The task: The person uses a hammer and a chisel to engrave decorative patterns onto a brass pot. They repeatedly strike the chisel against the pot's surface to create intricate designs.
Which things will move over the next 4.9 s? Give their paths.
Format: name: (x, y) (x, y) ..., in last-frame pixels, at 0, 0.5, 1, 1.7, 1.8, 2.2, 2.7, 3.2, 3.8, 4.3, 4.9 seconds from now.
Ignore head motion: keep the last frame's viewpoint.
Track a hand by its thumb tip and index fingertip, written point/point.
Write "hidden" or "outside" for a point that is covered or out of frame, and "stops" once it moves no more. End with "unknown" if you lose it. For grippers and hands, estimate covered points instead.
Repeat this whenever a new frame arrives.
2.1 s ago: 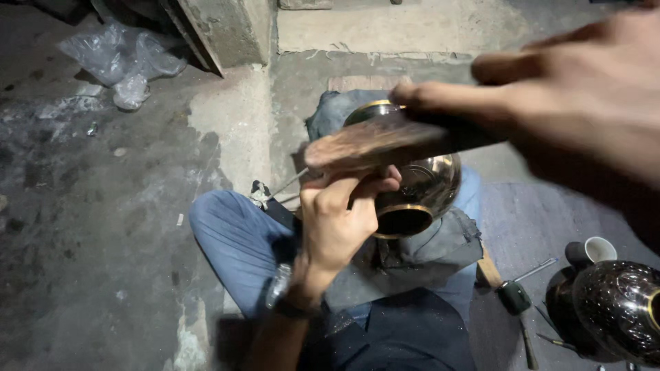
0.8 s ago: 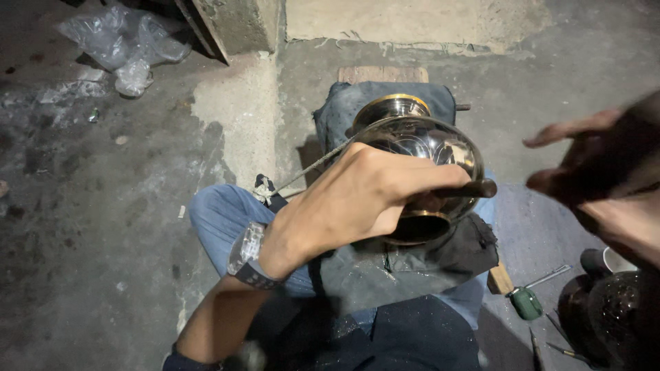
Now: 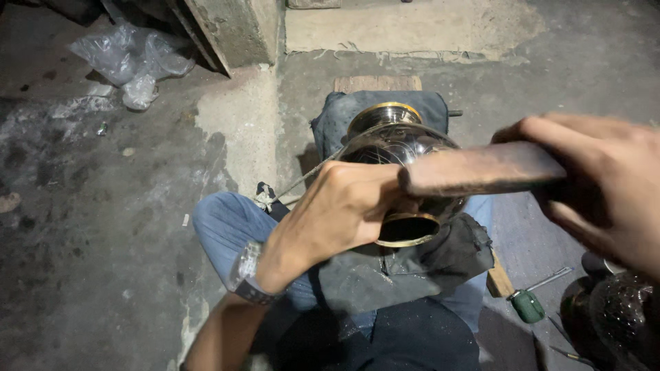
flat wooden mallet: (505, 169) (512, 106) (389, 176) (342, 169) (354, 213) (457, 141) (628, 166) (538, 220) (560, 201) (546, 139) (636, 156)
metal chisel with red tape: (404, 183) (371, 194) (362, 200) (351, 206) (362, 204) (399, 199) (457, 191) (465, 209) (463, 186) (444, 123) (463, 159)
left hand: (414, 203)/(412, 190) (376, 190)/(377, 180) (378, 201)/(381, 191) (379, 201)/(371, 199) (378, 205)/(375, 199) (394, 201)/(400, 186) (432, 205)/(460, 188) (406, 197)/(486, 190) (406, 177)/(497, 165) (413, 146)/(439, 134) (403, 167)/(480, 144)
right hand: (561, 195)/(521, 142) (525, 146)/(511, 97) (450, 119)/(404, 116) (443, 96)/(358, 95) (420, 122)/(346, 111) (500, 121)/(434, 90) (577, 201)/(551, 152) (531, 214)/(533, 186) (556, 180)/(569, 160) (565, 167)/(550, 99) (617, 121)/(621, 120)

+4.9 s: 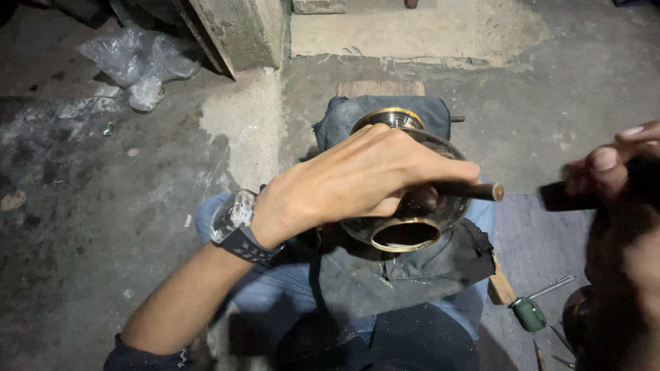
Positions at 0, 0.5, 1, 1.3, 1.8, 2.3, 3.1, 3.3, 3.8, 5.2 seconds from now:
flat wooden mallet: (619, 188) (602, 132) (509, 137) (534, 73) (416, 110) (432, 59) (414, 63) (454, 50) (468, 79) (550, 134)
metal chisel with red tape: (464, 191) (439, 165) (401, 166) (398, 167) (375, 174) (378, 173) (392, 178) (391, 176) (402, 183) (369, 187)
left hand: (411, 195)/(479, 180) (432, 180)/(445, 170) (404, 190)/(421, 163) (399, 190)/(407, 168) (397, 186)/(392, 178) (392, 184)/(391, 179) (394, 189)/(401, 185) (395, 188)/(399, 188) (396, 188)/(404, 179) (369, 197)/(368, 174)
right hand: (603, 156)/(607, 154) (532, 129)/(534, 114) (564, 154)/(534, 94) (526, 136)/(475, 68) (451, 116)/(417, 70) (483, 100)/(463, 59) (492, 123)/(471, 38) (488, 114)/(478, 45) (484, 134)/(412, 78) (504, 153)/(522, 125)

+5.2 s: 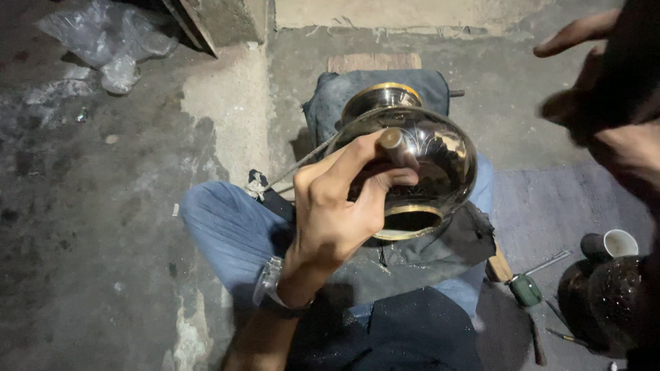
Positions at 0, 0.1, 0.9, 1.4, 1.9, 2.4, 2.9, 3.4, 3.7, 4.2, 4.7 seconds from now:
flat wooden mallet: (629, 72) (577, 63) (563, 114) (598, 129) (575, 191) (575, 195) (551, 205) (563, 195) (531, 174) (543, 168) (470, 245)
metal chisel with red tape: (397, 148) (404, 150) (443, 143) (465, 160) (475, 192) (478, 191) (463, 203) (445, 201) (414, 184) (296, 99) (338, 292)
left hand: (396, 163)/(397, 131) (391, 171)/(402, 133) (443, 155)/(474, 124) (437, 172)/(471, 139) (421, 172)/(502, 172) (429, 180)/(503, 171) (420, 188)/(483, 184) (388, 191)/(464, 181) (387, 183)/(421, 175) (322, 133)/(313, 108) (315, 301)/(349, 280)
right hand: (564, 102)/(586, 65) (550, 111)/(568, 77) (542, 108)/(552, 77) (542, 117)/(549, 90) (566, 170)/(572, 152) (532, 180)/(552, 167) (544, 190)/(556, 176) (524, 199)/(539, 175) (531, 189)/(532, 158) (488, 160)/(512, 154) (434, 276)/(449, 247)

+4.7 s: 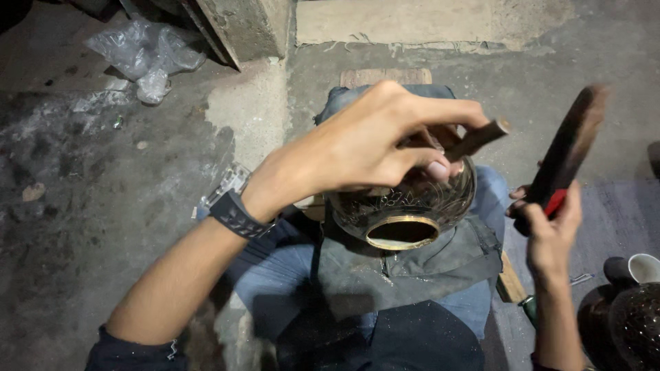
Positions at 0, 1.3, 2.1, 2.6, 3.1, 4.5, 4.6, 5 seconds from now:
flat wooden mallet: (565, 157) (587, 51) outside outside outside outside outside (653, 88)
metal chisel with red tape: (471, 143) (509, 20) outside outside (457, 7) (466, 32) (472, 36) (486, 26)
left hand: (443, 160)/(487, 126) (471, 47)/outside (465, 26)/outside (492, 1)/outside (436, 36)/outside (446, 72)/(466, 37) (436, 64)/(467, 43) (456, 61)/(485, 19)
right hand: (524, 193)/(540, 165) (603, 117)/(612, 54) (635, 60)/(652, 49) outside (563, 21)/outside (586, 40)/outside (587, 47)/outside (594, 114)/(584, 50)

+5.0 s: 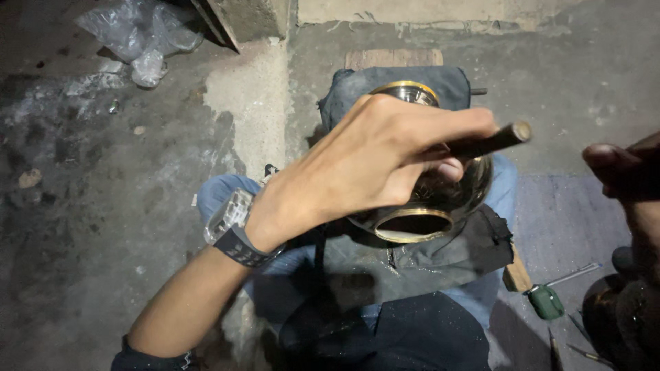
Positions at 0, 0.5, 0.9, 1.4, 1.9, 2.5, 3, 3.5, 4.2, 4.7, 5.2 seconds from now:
flat wooden mallet: (641, 180) (646, 171) (630, 71) (635, 76) (632, 82) (580, 37) (627, 162) (568, 219) (572, 177) (577, 171) (612, 151)
metal chisel with red tape: (485, 144) (497, 155) (479, 151) (454, 140) (452, 138) (462, 147) (343, 156) (296, 221) (331, 233) (405, 144) (496, 182)
dark engraved brass pot: (415, 163) (415, 163) (415, 163) (415, 163) (415, 163) (415, 163) (415, 163) (415, 163) (423, 169) (430, 168) (430, 168)
left hand: (457, 169)/(484, 139) (453, 173)/(494, 145) (431, 163)/(457, 152) (434, 169)/(453, 139) (446, 177)/(452, 148) (451, 183)/(455, 155) (360, 170)/(345, 150) (304, 222)/(292, 211) (345, 238)/(340, 217) (405, 157)/(422, 130) (451, 182)/(506, 166)
right hand: (586, 193)/(580, 133) (576, 154)/(567, 100) (567, 131)/(557, 83) (553, 103)/(539, 46) (555, 108)/(543, 45) (562, 129)/(543, 60) (557, 194)/(582, 182) (520, 221)/(526, 221) (515, 210)/(522, 184) (524, 203)/(539, 187) (544, 204)/(562, 177)

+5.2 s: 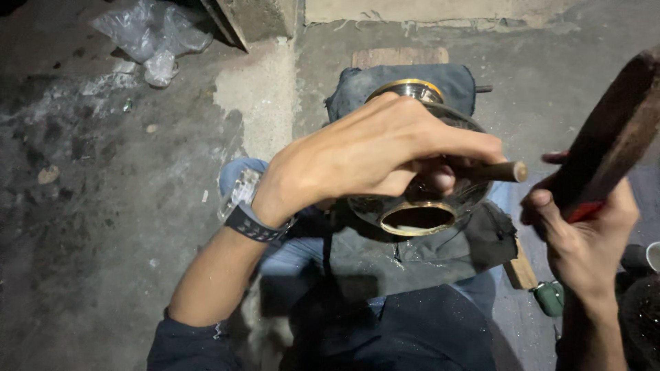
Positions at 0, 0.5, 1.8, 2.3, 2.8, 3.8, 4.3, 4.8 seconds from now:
flat wooden mallet: (608, 139) (613, 190) (534, 66) (455, 120) (580, 83) (591, 155) (571, 105) (452, 172)
metal chisel with red tape: (485, 172) (486, 185) (424, 141) (372, 164) (297, 113) (413, 177) (422, 182) hidden
dark engraved brass pot: (418, 159) (418, 159) (418, 159) (418, 159) (418, 159) (432, 163) stops
left hand: (439, 174)/(494, 155) (422, 167)/(506, 153) (388, 160)/(423, 135) (382, 166)/(387, 160) (310, 116)/(292, 108) (432, 188)/(419, 155) (433, 183)/(437, 174) (420, 189)/(427, 176)
right hand: (538, 196)/(558, 168) (576, 211)/(603, 179) (528, 108)/(507, 58) (494, 97)/(485, 41) (529, 128)/(552, 84) (534, 189)/(560, 166) (570, 146)/(623, 72) (569, 153)/(470, 109)

